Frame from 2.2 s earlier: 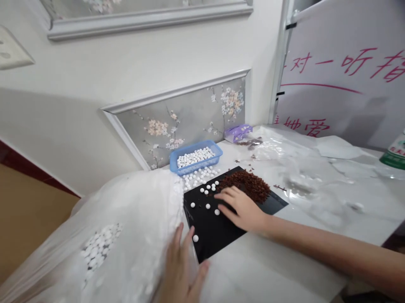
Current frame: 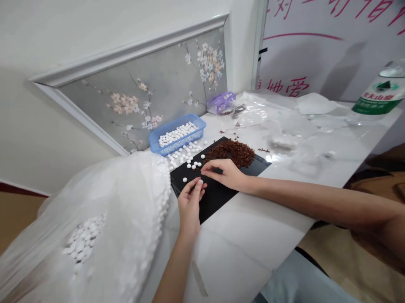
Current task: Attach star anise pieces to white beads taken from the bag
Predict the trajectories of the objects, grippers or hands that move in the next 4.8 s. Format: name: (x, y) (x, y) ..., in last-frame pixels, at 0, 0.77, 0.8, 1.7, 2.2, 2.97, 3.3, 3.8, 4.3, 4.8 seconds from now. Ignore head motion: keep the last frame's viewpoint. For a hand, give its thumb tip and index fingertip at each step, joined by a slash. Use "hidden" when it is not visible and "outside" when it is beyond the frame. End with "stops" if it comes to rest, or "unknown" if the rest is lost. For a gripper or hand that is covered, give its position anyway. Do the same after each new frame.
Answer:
white bead: hidden hidden hidden hidden hidden (211, 187) (202, 184) stops
brown star anise piece: (202, 173) (202, 178) (202, 178) (203, 182) hidden hidden hidden hidden hidden hidden
brown star anise piece: hidden hidden hidden hidden hidden (210, 170) (205, 175) (204, 180) (203, 182) (203, 183)
left hand: (201, 183)/(199, 179) (201, 182)/(202, 182) (201, 182)/(202, 182) (200, 182)/(200, 180) (191, 187)/(183, 179) (212, 188)/(209, 184) (203, 186)/(200, 183) stops
right hand: (204, 174)/(203, 174) (205, 178)/(203, 181) (205, 179)/(203, 182) (208, 178)/(204, 174) (212, 168)/(212, 164) (214, 172)/(213, 172) (209, 174)/(207, 175) (206, 180)/(208, 181) (206, 184)/(206, 184) (206, 189)/(207, 185)

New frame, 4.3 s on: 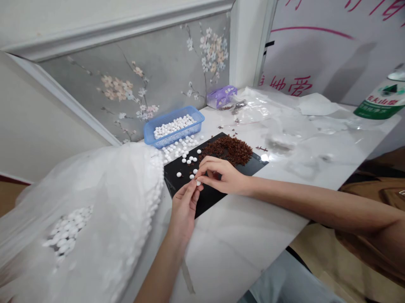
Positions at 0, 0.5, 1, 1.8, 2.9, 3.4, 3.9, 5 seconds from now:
white bead: (179, 174) (179, 174) (179, 174) (177, 176) (185, 181) (193, 177) (196, 179) (202, 181)
brown star anise piece: hidden hidden hidden hidden (208, 161) (202, 174) (199, 177) (202, 165)
left hand: (195, 182)/(196, 182) (195, 183)/(196, 181) (200, 184)/(200, 184) (180, 184)/(181, 175) (186, 183)/(186, 180) (191, 180)/(193, 177) (193, 181)/(195, 180) (201, 183)/(200, 179)
right hand: (200, 181)/(199, 181) (200, 186)/(201, 182) (204, 189)/(205, 184) (222, 152)/(222, 151) (211, 161)/(211, 163) (207, 178)/(201, 174) (206, 181)/(198, 180) (204, 168)/(203, 163)

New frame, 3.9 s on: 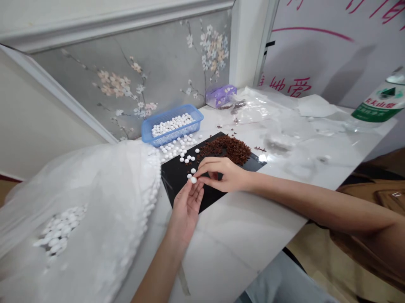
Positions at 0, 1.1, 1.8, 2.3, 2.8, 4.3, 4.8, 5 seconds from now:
brown star anise piece: (196, 177) (199, 164) (199, 165) (197, 169) (197, 171) (197, 178) stops
left hand: (190, 181)/(192, 180) (198, 183)/(198, 179) stops
right hand: (203, 181)/(196, 180) (201, 168)/(201, 163) (199, 165)/(200, 165) (199, 173)/(195, 169) (199, 172)/(199, 170) (199, 187)/(200, 180) (198, 188)/(202, 183) (199, 189)/(203, 185)

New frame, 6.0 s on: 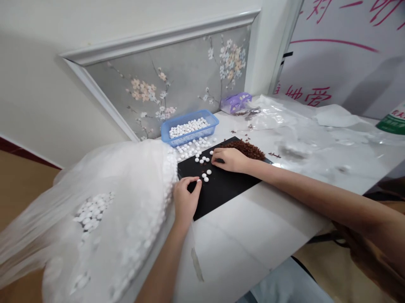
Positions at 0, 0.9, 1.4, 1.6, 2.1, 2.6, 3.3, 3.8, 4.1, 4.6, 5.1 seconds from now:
brown star anise piece: hidden hidden (204, 168) (204, 167) (206, 172) (204, 174) (203, 176) (202, 177) hidden hidden hidden
left hand: (199, 181)/(199, 180) (203, 180)/(201, 171) (199, 177)/(195, 174) (203, 179)/(200, 175) (205, 181)/(204, 176) (206, 182)/(205, 178) (204, 181)/(202, 178) (203, 180)/(202, 177) (198, 175)/(195, 173) (200, 176)/(196, 175) (204, 178)/(200, 179)
right hand: (214, 162)/(213, 164) (203, 172)/(203, 173) (207, 169)/(206, 170) (206, 166)/(207, 166) (208, 171)/(207, 172) (207, 174)/(207, 176) (207, 179)/(204, 178) (206, 177)/(203, 178) (208, 167)/(203, 165) (206, 168)/(205, 170) (212, 157)/(211, 155)

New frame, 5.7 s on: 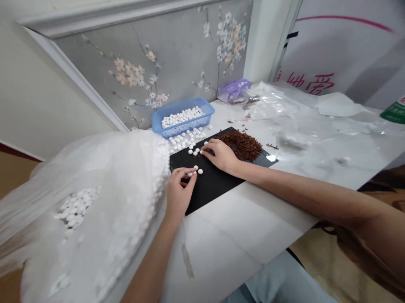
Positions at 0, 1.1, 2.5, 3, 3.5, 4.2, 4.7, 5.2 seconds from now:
brown star anise piece: (201, 151) (200, 162) (196, 170) (196, 171) (196, 172) hidden hidden hidden
left hand: (196, 174)/(196, 171) (192, 170)/(191, 169) (195, 173)/(194, 171) (194, 174)/(194, 174) (194, 174)/(194, 174) (192, 174)/(190, 172) (190, 176)/(191, 172) (196, 175)/(194, 183)
right hand: (204, 153)/(201, 153) (200, 163)/(205, 159) (202, 177)/(197, 163) (200, 176)/(198, 167) (200, 176)/(198, 170) (215, 149)/(212, 150) (210, 148)/(209, 148) (206, 152)/(200, 151)

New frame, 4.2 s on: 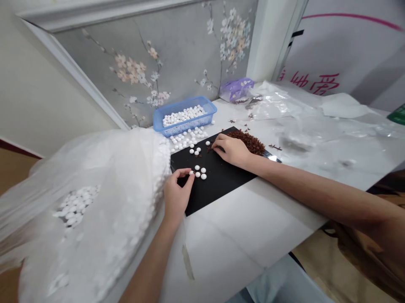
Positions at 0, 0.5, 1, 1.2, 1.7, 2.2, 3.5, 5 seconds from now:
white bead: (191, 173) (191, 174) (191, 179) (191, 181) (193, 181) (185, 171) (188, 174) (189, 173)
left hand: (193, 174)/(191, 172) (191, 176)/(193, 172) (197, 175)/(195, 183) (197, 177)/(194, 182) (196, 182)/(195, 177) (188, 174)/(190, 168) (193, 176)/(191, 171) (191, 176)/(193, 171)
right hand: (216, 148)/(213, 149) (212, 148)/(210, 148) (208, 151)/(201, 151) (202, 152)/(194, 146) (200, 152)/(196, 152) (191, 171)/(180, 171) (192, 166)/(191, 166) (197, 174)/(187, 167)

